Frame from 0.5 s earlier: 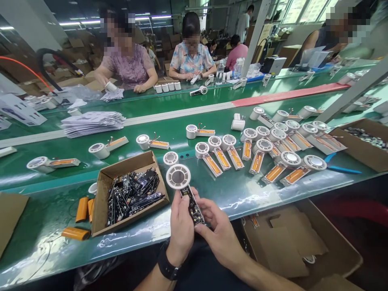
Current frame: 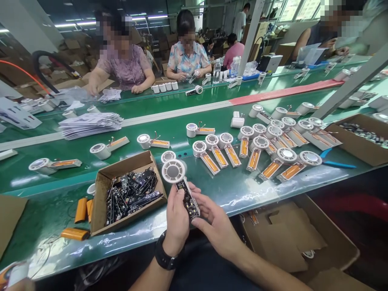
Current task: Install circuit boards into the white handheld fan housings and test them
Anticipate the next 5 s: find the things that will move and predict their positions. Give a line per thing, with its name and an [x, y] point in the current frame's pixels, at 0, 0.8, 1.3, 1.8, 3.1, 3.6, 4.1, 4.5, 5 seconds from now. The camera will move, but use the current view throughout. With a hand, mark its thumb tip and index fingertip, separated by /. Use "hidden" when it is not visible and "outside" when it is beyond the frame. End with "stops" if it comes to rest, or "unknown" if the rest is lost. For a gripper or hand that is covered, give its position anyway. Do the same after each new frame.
white handheld fan housing: [179, 185] [179, 182] [183, 185] [181, 183] [186, 186] [184, 192] [181, 196] [185, 193] [184, 186]
black circuit board: [189, 200] [186, 196] [191, 201] [191, 198] [192, 198] [198, 197] [195, 205] [199, 202] [194, 200]
left hand: [183, 188]/[189, 184] [183, 182]/[189, 184] [187, 190]/[189, 185] [188, 187]/[188, 183] [186, 187]/[188, 186] [189, 190]/[190, 186] [188, 192]/[190, 192] [188, 190]/[193, 191] [192, 194]/[191, 190]
right hand: [191, 223]/[187, 196] [192, 221]/[187, 197] [200, 216]/[192, 201] [198, 211]/[188, 196] [195, 207]/[186, 189] [205, 202]/[189, 192] [202, 207]/[186, 199] [208, 205]/[192, 195] [198, 207]/[185, 192]

